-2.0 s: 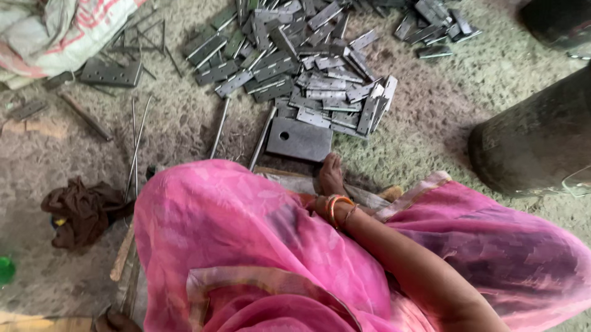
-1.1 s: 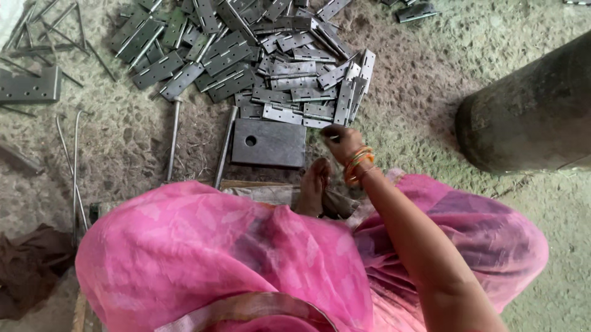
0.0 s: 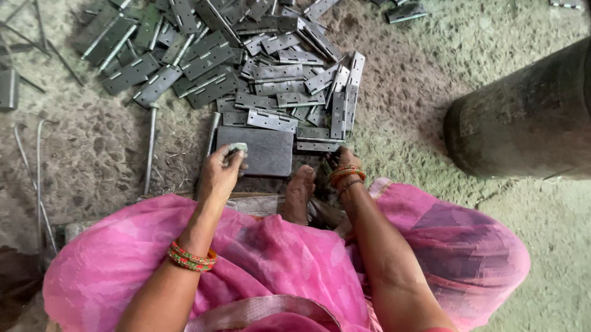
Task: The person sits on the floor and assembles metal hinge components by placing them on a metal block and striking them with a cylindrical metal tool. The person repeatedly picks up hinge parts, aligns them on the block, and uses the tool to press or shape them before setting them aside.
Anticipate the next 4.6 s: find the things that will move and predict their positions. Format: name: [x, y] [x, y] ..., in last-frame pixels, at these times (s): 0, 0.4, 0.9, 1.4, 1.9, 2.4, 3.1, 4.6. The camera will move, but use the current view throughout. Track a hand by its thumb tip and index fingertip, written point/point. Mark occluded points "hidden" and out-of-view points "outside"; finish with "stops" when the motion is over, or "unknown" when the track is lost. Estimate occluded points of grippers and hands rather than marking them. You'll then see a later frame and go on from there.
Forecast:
stack of steel hinges: [319, 140] [301, 138] [247, 169] [253, 161] [255, 142] [225, 151] [176, 148] [250, 168]
left hand: [241, 152]/[243, 148] [248, 153]/[248, 151] [250, 156]/[254, 158] [252, 163]/[254, 160] [263, 174]/[254, 154] [256, 166]/[249, 152] [246, 154]/[246, 148] [240, 150]/[229, 143]
right hand: [339, 147]/[339, 150] [336, 152]/[341, 154] [290, 160]/[290, 155] [276, 159]/[274, 155] [278, 158]/[285, 136] [287, 113]/[288, 98] [275, 94]/[274, 87] [281, 161]/[288, 150]

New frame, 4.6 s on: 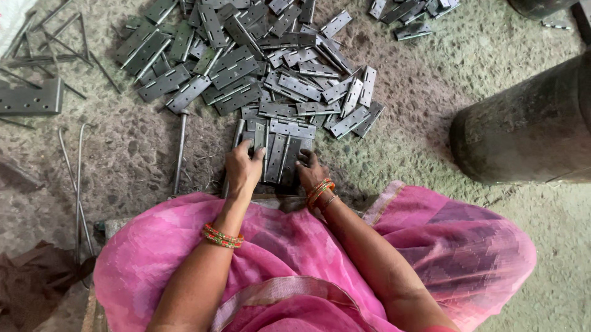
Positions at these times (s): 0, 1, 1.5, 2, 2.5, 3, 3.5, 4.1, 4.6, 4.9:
steel hinge: [349, 122] [344, 128] [343, 126] [347, 139] [284, 130] [242, 134] hidden hidden hidden hidden
left hand: [263, 150]/[252, 143] [280, 158]/[276, 151] [282, 157]/[277, 150] [284, 160]/[279, 153] [281, 164]/[266, 139] [247, 149]/[243, 141] [250, 147]/[245, 139] [254, 147]/[248, 138] [260, 155]/[251, 141] [260, 155]/[252, 138]
right hand: [298, 163]/[303, 152] [353, 135]/[347, 121] [346, 138]/[344, 121] [349, 145]/[356, 139] [276, 139]/[289, 132] [280, 179]/[277, 156] [277, 186]/[273, 162] [278, 186]/[274, 165] [283, 185]/[280, 166] [285, 187]/[281, 166]

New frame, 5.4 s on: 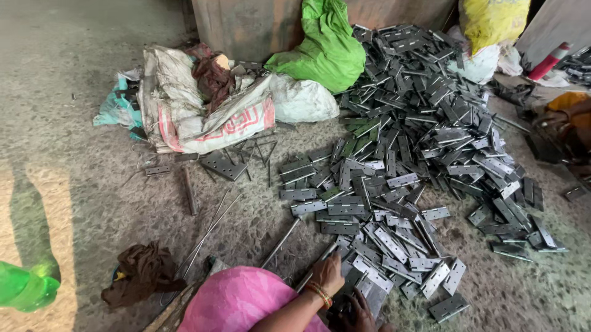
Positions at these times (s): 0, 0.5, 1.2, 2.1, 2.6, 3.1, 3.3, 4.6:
stack of steel hinges: [358, 290] [364, 296] hidden [353, 266] [348, 277] [348, 277] [348, 277] [341, 279]
steel hinge: hidden hidden hidden [371, 275] [401, 294] [417, 299] [417, 306] [407, 315]
left hand: [336, 273]/[334, 261] [347, 289]/[347, 278] [366, 298]/[361, 290] [352, 282]/[352, 276] [326, 254]/[324, 251] [318, 269]/[314, 264] [329, 280]/[326, 267] [330, 299]/[329, 294]
right hand: [335, 312]/[342, 286] [370, 281]/[367, 279] [343, 267]/[343, 267] [361, 280]/[365, 267] [406, 284]/[403, 284] [404, 300]/[423, 306] [406, 308]/[425, 311] [338, 285]/[362, 288]

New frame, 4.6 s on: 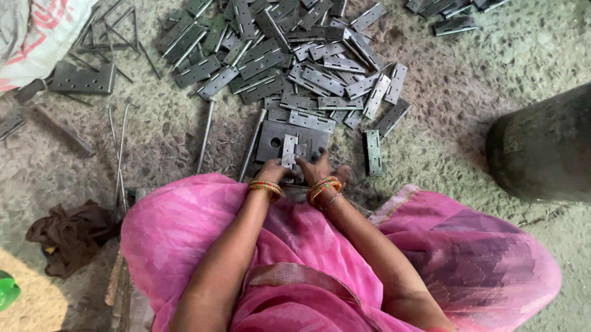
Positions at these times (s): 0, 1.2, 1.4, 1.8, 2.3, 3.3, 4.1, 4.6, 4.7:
long steel bolt used as a hammer: [206, 136] [206, 136] [206, 136] [206, 136] [206, 128] [284, 140] [310, 152] [266, 123] [313, 136]
stack of steel hinges: [295, 153] [312, 151] [306, 153] [308, 152] [307, 147] [309, 151] [315, 155] [311, 153] [310, 152]
left hand: [295, 172]/[294, 167] [241, 160]/[232, 155] [241, 160]/[239, 152] [240, 148]/[226, 141] [194, 142]/[193, 143] [274, 167]/[271, 156] [295, 173]/[291, 159] [268, 164]/[253, 142] [293, 163]/[290, 143]
right hand: [297, 157]/[324, 147] [304, 152]/[306, 140] [301, 153]/[301, 141] [301, 152]/[301, 141] [302, 150]/[302, 138] [300, 151]/[301, 141] [304, 153]/[306, 140] stops

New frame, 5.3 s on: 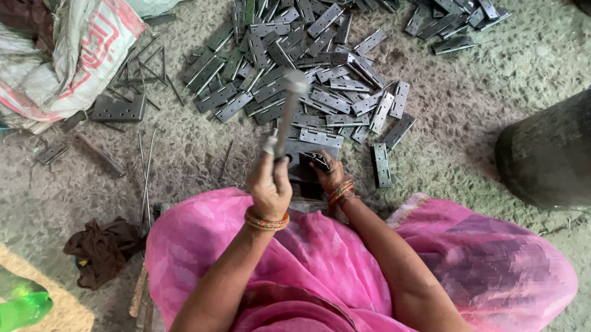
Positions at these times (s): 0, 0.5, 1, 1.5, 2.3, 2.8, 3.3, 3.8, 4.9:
long steel bolt used as a hammer: [286, 118] [302, 108] [309, 148] [308, 151] [288, 102] [309, 138] [314, 158] [298, 161] [312, 169]
left hand: [280, 160]/[271, 143] [291, 161]/[285, 144] [297, 172]/[294, 161] [297, 175]/[294, 164] [279, 161]/[271, 143] [296, 174]/[293, 160] [304, 179]/[300, 169] [289, 181]/[285, 174] [300, 184]/[297, 173]

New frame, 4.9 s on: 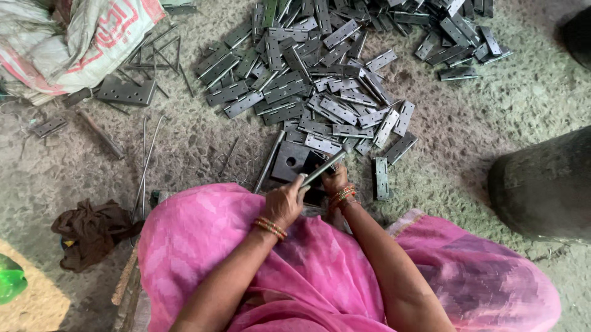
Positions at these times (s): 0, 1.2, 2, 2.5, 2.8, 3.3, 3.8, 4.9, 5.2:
long steel bolt used as a hammer: [321, 170] [303, 154] [253, 153] [254, 153] [257, 151] [256, 153] [251, 152] [290, 153] [278, 106]
stack of steel hinges: [320, 169] [322, 164] [431, 127] outside hidden hidden hidden hidden hidden
steel hinge: [380, 178] [380, 178] [380, 178] [380, 178] [380, 178] [376, 172] [345, 148] [311, 155] [310, 157]
left hand: [309, 183]/[306, 173] [290, 173]/[285, 170] [251, 169]/[249, 168] [251, 162]/[246, 161] [254, 163]/[250, 162] [260, 172]/[251, 171] [256, 166]/[250, 172] [281, 169]/[277, 166] [272, 138]/[271, 134]
right hand: [316, 165]/[319, 154] [317, 165]/[319, 154] [442, 128]/[448, 120] outside [499, 125]/[516, 108] [370, 184]/[386, 174] [348, 162]/[353, 146] [319, 158]/[318, 151] [321, 167]/[321, 159]

